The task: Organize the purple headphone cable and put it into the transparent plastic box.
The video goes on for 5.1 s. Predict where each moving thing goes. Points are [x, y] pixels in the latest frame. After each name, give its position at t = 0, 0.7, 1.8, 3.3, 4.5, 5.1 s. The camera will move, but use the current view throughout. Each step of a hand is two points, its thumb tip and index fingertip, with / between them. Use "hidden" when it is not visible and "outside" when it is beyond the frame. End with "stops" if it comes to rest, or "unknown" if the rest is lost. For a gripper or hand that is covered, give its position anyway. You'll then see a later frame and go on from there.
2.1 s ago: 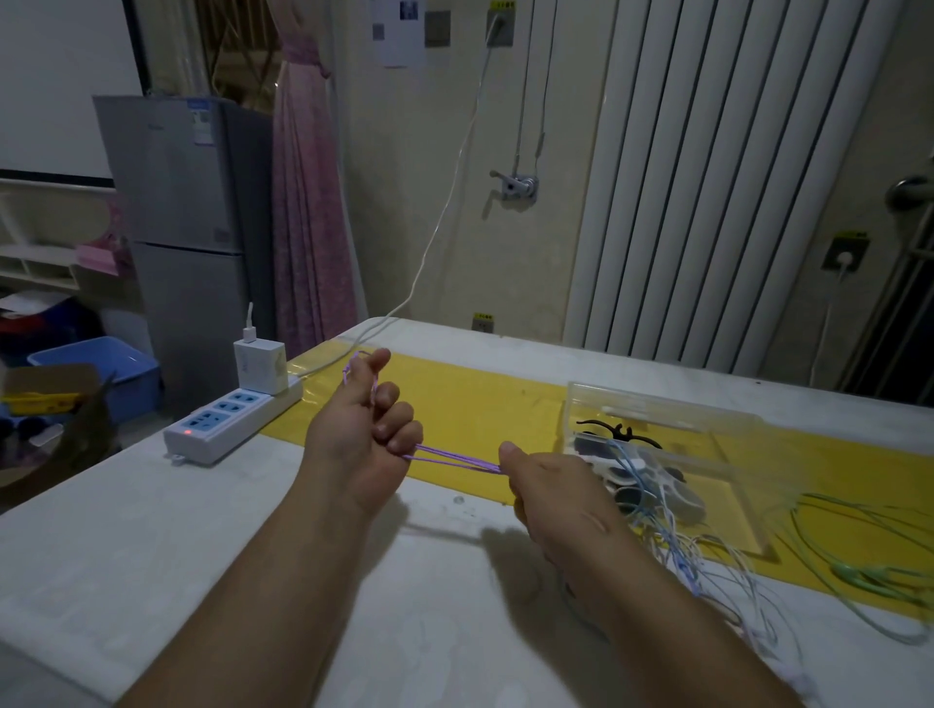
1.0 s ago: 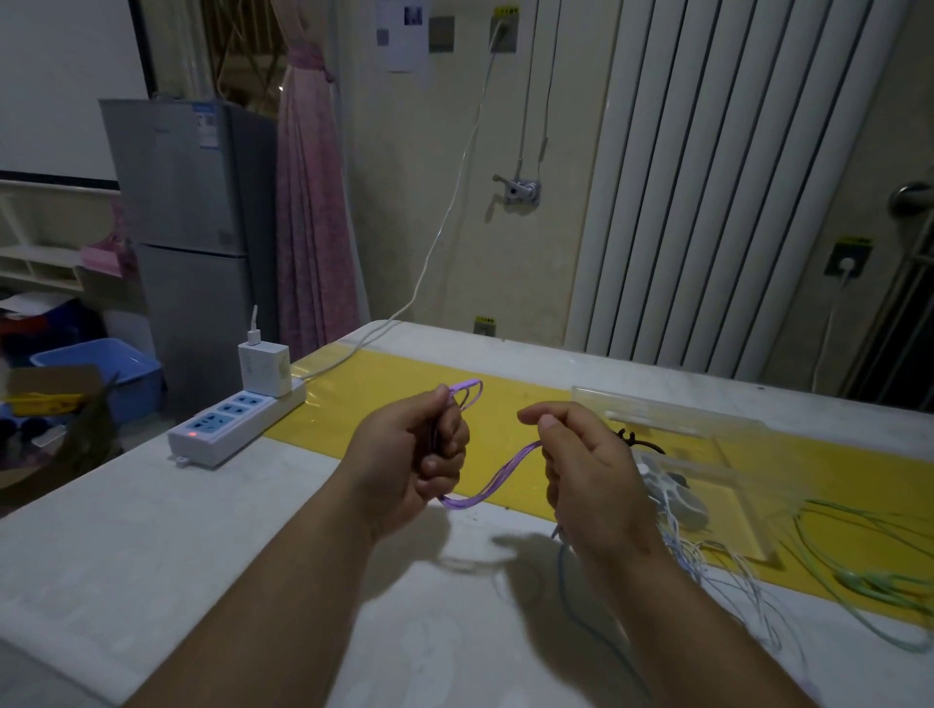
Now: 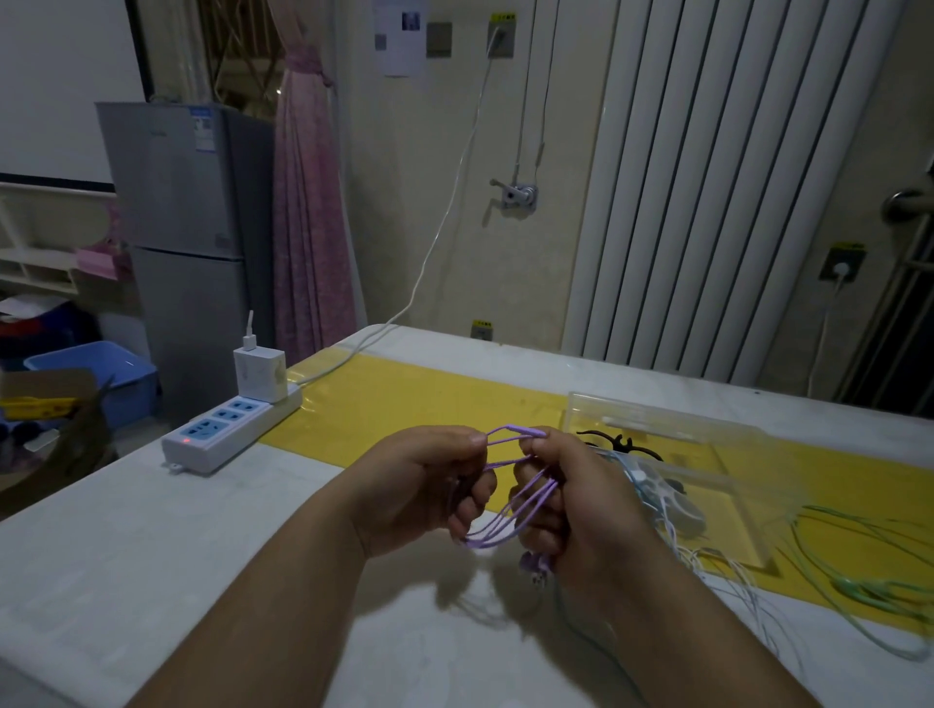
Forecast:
purple headphone cable: [511, 504] [511, 473] [514, 454] [481, 466] [481, 468] [481, 515]
left hand: [486, 448]/[472, 470] [482, 434]/[480, 436] [463, 417]/[474, 419] [443, 398]/[449, 407] [451, 426]/[461, 427] [477, 491]/[487, 490]
right hand: [526, 448]/[530, 456] [561, 433]/[562, 467] [564, 418]/[551, 455] [527, 480]/[490, 472] [470, 471]/[481, 501] [496, 534]/[486, 488]

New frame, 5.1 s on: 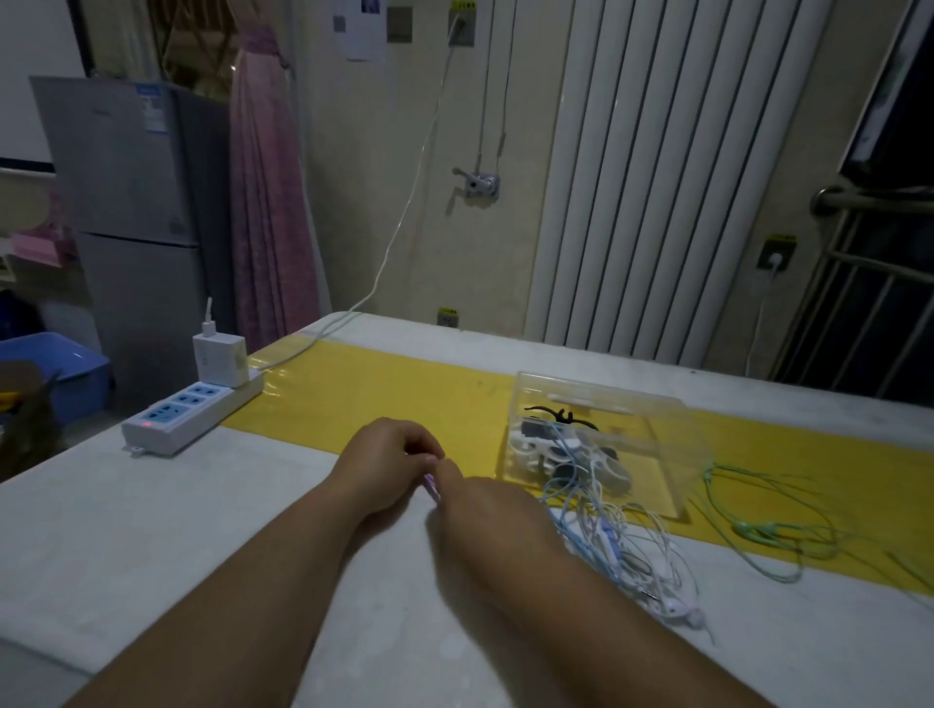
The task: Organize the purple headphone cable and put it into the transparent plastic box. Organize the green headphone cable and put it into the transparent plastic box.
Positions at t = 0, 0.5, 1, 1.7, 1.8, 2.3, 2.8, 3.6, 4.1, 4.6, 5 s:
purple headphone cable: [433, 480] [503, 512] [541, 523] [541, 525] [539, 527] [549, 552] [565, 536] stops
green headphone cable: [771, 528] [771, 528] [771, 528] [771, 528] [771, 528] [771, 528] [771, 528] [771, 528] [748, 506] [779, 518] [779, 549]
left hand: [432, 462]/[441, 460] [499, 485]/[502, 481] [537, 497]/[538, 498] [540, 495]/[540, 489] [539, 495]/[541, 490] [519, 478]/[524, 471] [601, 409]/[608, 394] [791, 561]/[773, 466] [754, 520]/[743, 485] [836, 579]/[788, 548] [789, 561]/[785, 541]
right hand: [448, 497]/[439, 457] [520, 517]/[519, 495] [556, 547]/[549, 488] [565, 539]/[552, 508] [560, 539]/[547, 509] [584, 481]/[584, 479] [689, 470]/[676, 472] [798, 554]/[825, 496] [788, 539]/[784, 506] [858, 501]/[869, 540] [827, 541]/[817, 527]

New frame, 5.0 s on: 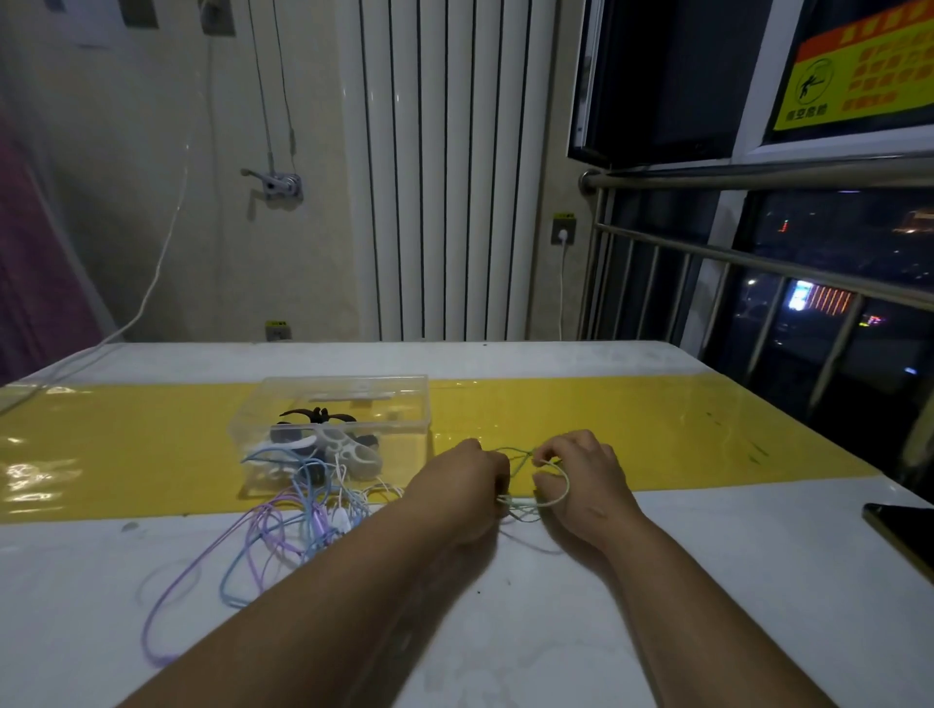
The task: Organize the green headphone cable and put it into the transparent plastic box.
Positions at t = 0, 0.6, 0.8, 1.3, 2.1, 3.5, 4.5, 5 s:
green headphone cable: [525, 486] [518, 478] [503, 448] [313, 366] [110, 467] [111, 524] [89, 514] [106, 510]
left hand: [505, 497]/[505, 480] [471, 481]/[483, 455] [460, 440]/[478, 423] [312, 376]/[305, 370] [74, 496]/[88, 478] [97, 492]/[86, 466] [17, 456]/outside [112, 471]/[120, 471]
right hand: [535, 471]/[532, 460] [522, 486]/[506, 424] [483, 475]/[486, 425] [337, 367]/[345, 398] [72, 517]/[119, 472] [174, 479]/[150, 491] [166, 438]/[149, 443] [144, 441]/[125, 447]

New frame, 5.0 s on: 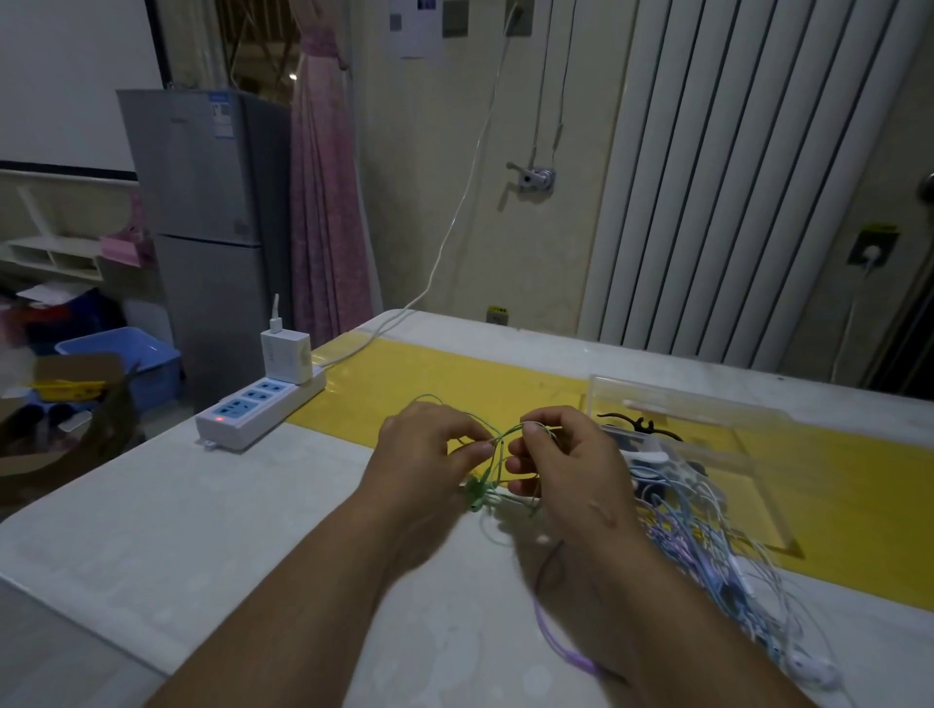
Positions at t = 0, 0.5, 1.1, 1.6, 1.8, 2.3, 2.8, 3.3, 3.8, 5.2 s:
green headphone cable: [486, 474] [490, 471] [488, 481] [515, 479] [503, 486] [501, 503] [485, 487] [483, 477] [486, 468] [480, 451]
left hand: [495, 440]/[494, 441] [415, 394]/[423, 404] [440, 444]/[467, 424] [486, 476]/[481, 480] [479, 472]/[481, 475] [485, 480]/[491, 468] [456, 428]/[454, 434] [459, 408]/[468, 408] [470, 425]/[454, 436] [437, 375]/[464, 385]
right hand: [529, 420]/[518, 423] [563, 410]/[537, 417] [579, 394]/[551, 404] [554, 410]/[535, 423] [536, 415]/[518, 441] [527, 471]/[547, 463] [512, 456]/[507, 451] [504, 448]/[501, 438] [561, 398]/[551, 414] [487, 453]/[487, 423]

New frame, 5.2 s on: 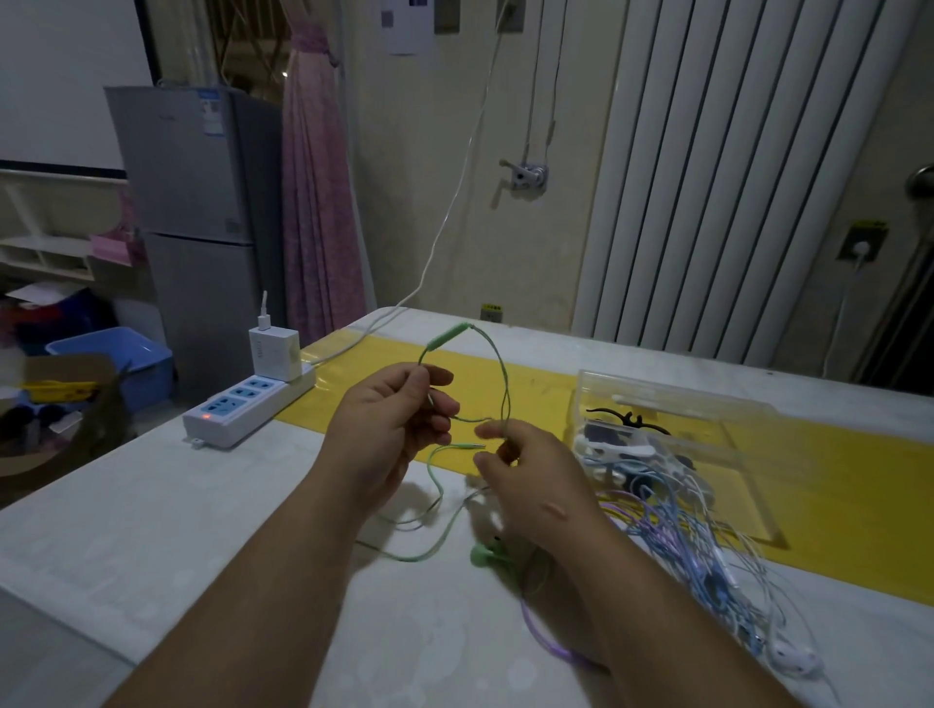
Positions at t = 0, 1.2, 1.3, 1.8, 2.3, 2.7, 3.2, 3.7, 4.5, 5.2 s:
green headphone cable: [467, 445] [449, 487] [450, 486] [472, 530] [457, 471] [472, 483] [456, 457] [459, 450] [460, 443] [484, 455]
left hand: [423, 369]/[451, 379] [380, 412]/[366, 364] [377, 424]/[382, 377] [471, 436]/[483, 426] [361, 389]/[382, 389] [431, 414]/[449, 402] [404, 389]/[410, 403] [376, 404]/[378, 369] [328, 359]/[338, 364] [483, 420]/[479, 397]
right hand: [475, 447]/[476, 417] [481, 428]/[475, 453] [481, 429]/[479, 453] [482, 420]/[473, 442] [512, 416]/[509, 438] [500, 414]/[500, 438] [505, 408]/[500, 450] [508, 408]/[494, 426] [507, 410]/[494, 409] [510, 405]/[500, 427]

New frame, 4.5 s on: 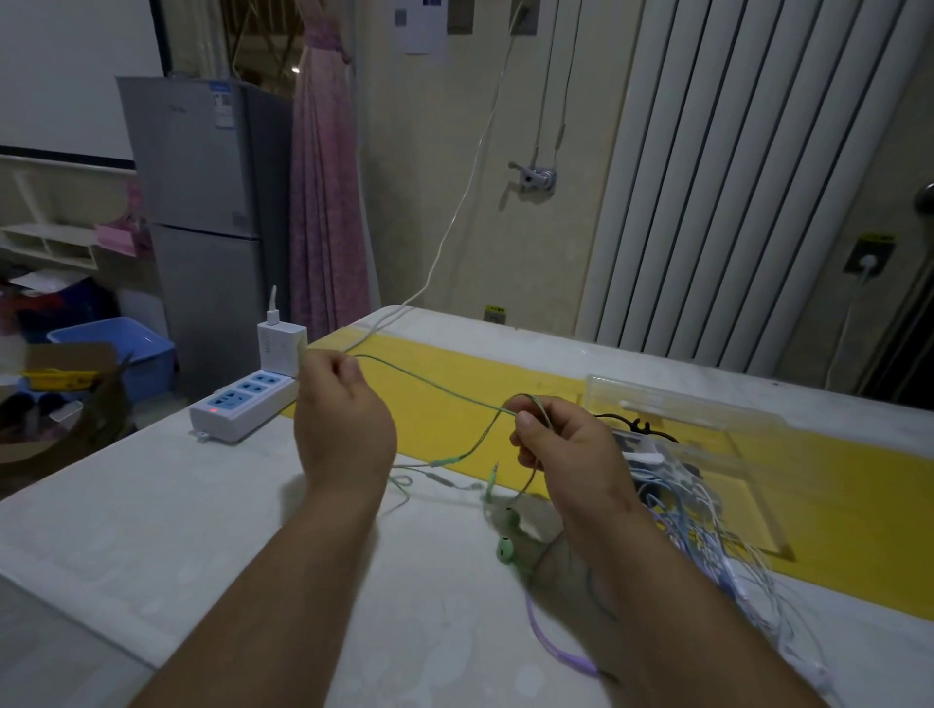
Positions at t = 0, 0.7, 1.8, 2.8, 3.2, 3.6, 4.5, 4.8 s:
green headphone cable: [470, 445] [494, 458] [481, 384] [468, 418] [472, 428] [452, 413] [453, 416] [459, 406]
left hand: [340, 356]/[350, 362] [495, 423]/[490, 399] [441, 396]/[413, 430] [462, 399]/[463, 395] [466, 394]/[467, 389] [365, 352]/[392, 365] [356, 341]/[377, 361] [371, 336]/[381, 352]
right hand: [518, 413]/[505, 412] [521, 409]/[510, 430] [533, 413]/[545, 442] [527, 416]/[507, 435] [447, 465]/[462, 423] [486, 442]/[487, 458] [522, 429]/[503, 427] [538, 411]/[516, 418]

